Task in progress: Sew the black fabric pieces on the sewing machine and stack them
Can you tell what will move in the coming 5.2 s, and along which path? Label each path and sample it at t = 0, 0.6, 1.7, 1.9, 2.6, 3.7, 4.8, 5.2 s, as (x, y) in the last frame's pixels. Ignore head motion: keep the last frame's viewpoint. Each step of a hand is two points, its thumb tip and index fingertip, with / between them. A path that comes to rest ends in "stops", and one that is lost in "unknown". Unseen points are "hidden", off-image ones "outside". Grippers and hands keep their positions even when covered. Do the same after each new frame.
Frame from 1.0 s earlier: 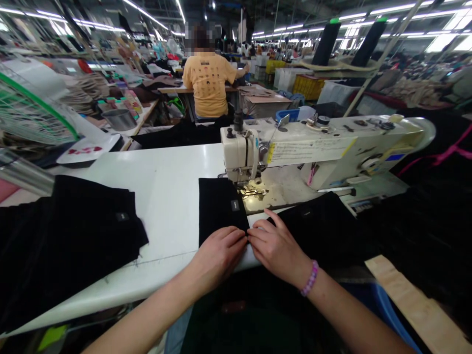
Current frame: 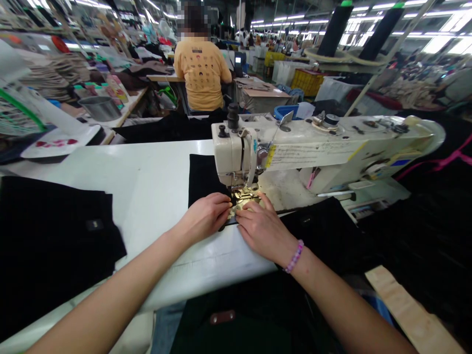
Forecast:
black fabric piece with small label: (208, 182) (203, 175) (171, 213) (87, 230) (58, 238) stops
black fabric piece with small label: (324, 234) (324, 234) (324, 234) (324, 234) (311, 236) (227, 262) (241, 300) (239, 304)
left hand: (232, 210)/(233, 212) (228, 201)/(232, 200) (145, 196)/(139, 200) (62, 212)/(47, 214) (268, 260)/(268, 251) (218, 244)/(214, 241) (234, 300)/(248, 288) (223, 293)/(239, 294)
right hand: (238, 224)/(235, 226) (245, 239)/(239, 236) (264, 267)/(270, 232) (265, 269)/(269, 231) (297, 256)/(294, 260) (288, 276)/(288, 260) (253, 289)/(250, 301) (250, 284)/(243, 294)

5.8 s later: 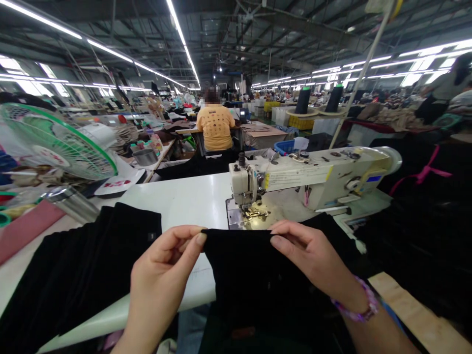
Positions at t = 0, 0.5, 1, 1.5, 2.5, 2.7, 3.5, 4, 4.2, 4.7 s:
black fabric piece with small label: (247, 270) (249, 265) (255, 284) (240, 277) (248, 261) (246, 262) (233, 263) (234, 257) stops
left hand: (206, 234)/(199, 233) (195, 241)/(188, 231) (245, 236)/(250, 242) (238, 222)/(237, 225) (245, 225)/(246, 231) (245, 226)/(244, 230) (240, 219)/(241, 223) (240, 216)/(239, 219) stops
right hand: (271, 239)/(268, 241) (270, 232)/(269, 228) (258, 241)/(257, 230) (249, 259)/(247, 270) (250, 227)/(249, 229) (249, 227)/(249, 230) (254, 249)/(247, 244) (254, 244)/(245, 239) stops

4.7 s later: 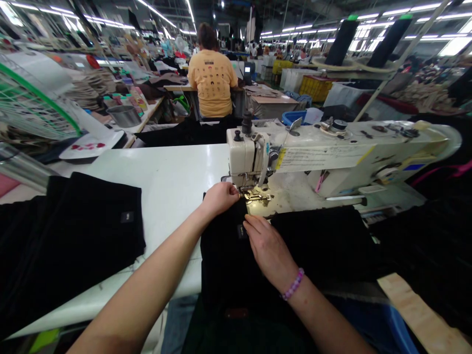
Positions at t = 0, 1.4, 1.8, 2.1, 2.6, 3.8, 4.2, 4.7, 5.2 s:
black fabric piece with small label: (226, 243) (227, 241) (223, 250) (224, 249) (221, 248) (213, 255) (213, 257) (221, 255) (231, 252)
left hand: (237, 196)/(235, 202) (237, 194)/(235, 198) (211, 223)/(213, 216) (208, 310)/(202, 304) (201, 310)/(204, 298) (193, 312)/(198, 314) (193, 318)/(200, 317) (198, 307)/(199, 310) (208, 316)/(205, 319)
right hand: (252, 233)/(240, 224) (250, 230)/(240, 223) (240, 264)/(227, 251) (218, 298)/(211, 296) (216, 300)/(213, 292) (211, 303)/(198, 305) (209, 304)/(200, 304) (243, 281)/(225, 272) (257, 282)/(255, 288)

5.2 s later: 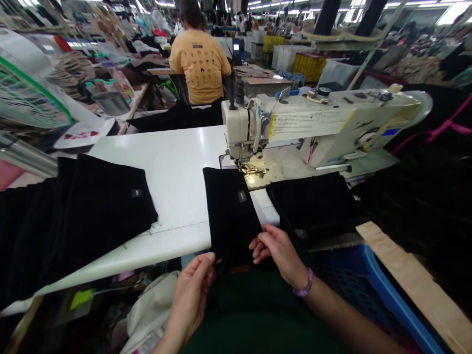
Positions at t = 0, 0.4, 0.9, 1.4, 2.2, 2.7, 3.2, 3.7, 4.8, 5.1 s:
black fabric piece with small label: (232, 212) (233, 212) (230, 208) (226, 200) (222, 178) (220, 165) (215, 154) (211, 156) (108, 192) (108, 192)
black fabric piece with small label: (311, 202) (311, 202) (311, 202) (311, 202) (311, 202) (311, 202) (311, 202) (311, 202) (296, 176) (246, 222)
left hand: (217, 254)/(214, 262) (208, 252)/(204, 259) (254, 236)/(256, 234) (252, 227)/(258, 214) (248, 208)/(254, 205) (242, 190)/(245, 189) (239, 175)/(240, 178) (236, 182)/(238, 172) (192, 171)/(195, 176) (249, 199)/(258, 195)
right hand: (255, 232)/(254, 239) (256, 225)/(260, 238) (264, 227)/(261, 235) (260, 231)/(256, 236) (249, 202)/(247, 207) (245, 191)/(241, 192) (248, 194)/(244, 195) (256, 215)/(251, 205) (287, 200)/(279, 194) (234, 295)/(227, 273)

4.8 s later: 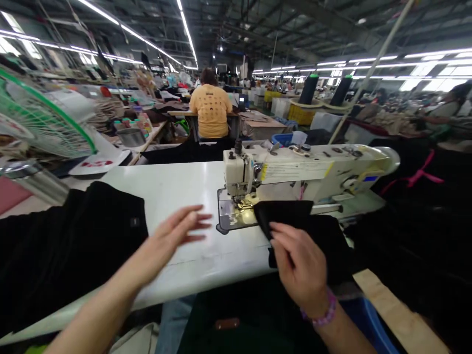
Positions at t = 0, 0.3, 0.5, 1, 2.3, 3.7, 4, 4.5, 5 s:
black fabric piece with small label: (288, 218) (238, 264) (235, 258) (230, 304) (234, 280) (230, 279) (224, 267) (209, 266) (203, 272)
left hand: (193, 210)/(195, 213) (242, 239)/(252, 235) (227, 246)/(235, 231) unknown
right hand: (277, 245)/(270, 238) outside/(212, 326) (286, 260)/(276, 249) (252, 249)/(248, 235) (232, 244)/(239, 240) (232, 269)/(233, 263) (246, 253)/(246, 250) (249, 248)/(240, 245) (242, 280)/(236, 284)

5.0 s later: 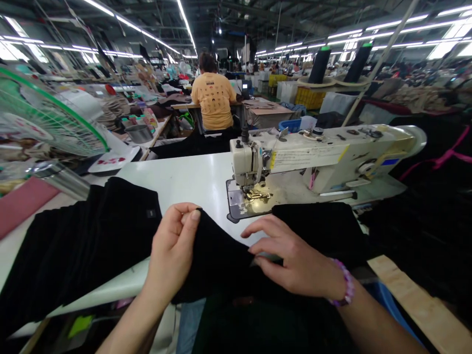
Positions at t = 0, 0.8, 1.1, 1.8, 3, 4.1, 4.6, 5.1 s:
black fabric piece with small label: (218, 258) (246, 249) (251, 260) (232, 240) (233, 238) (227, 238) (228, 236) (236, 240)
left hand: (202, 213)/(199, 215) (216, 230)/(214, 209) (247, 224)/(253, 227) (240, 198)/(239, 202) (238, 196)/(238, 195) (214, 290)/(218, 295) (212, 280)/(218, 299) (219, 283)/(216, 299)
right hand: (256, 265)/(250, 269) (262, 223)/(255, 216) (256, 228)/(257, 220) (249, 228)/(245, 222) (250, 225)/(245, 219) (227, 285)/(211, 280) (228, 281)/(216, 277) (262, 263)/(263, 273)

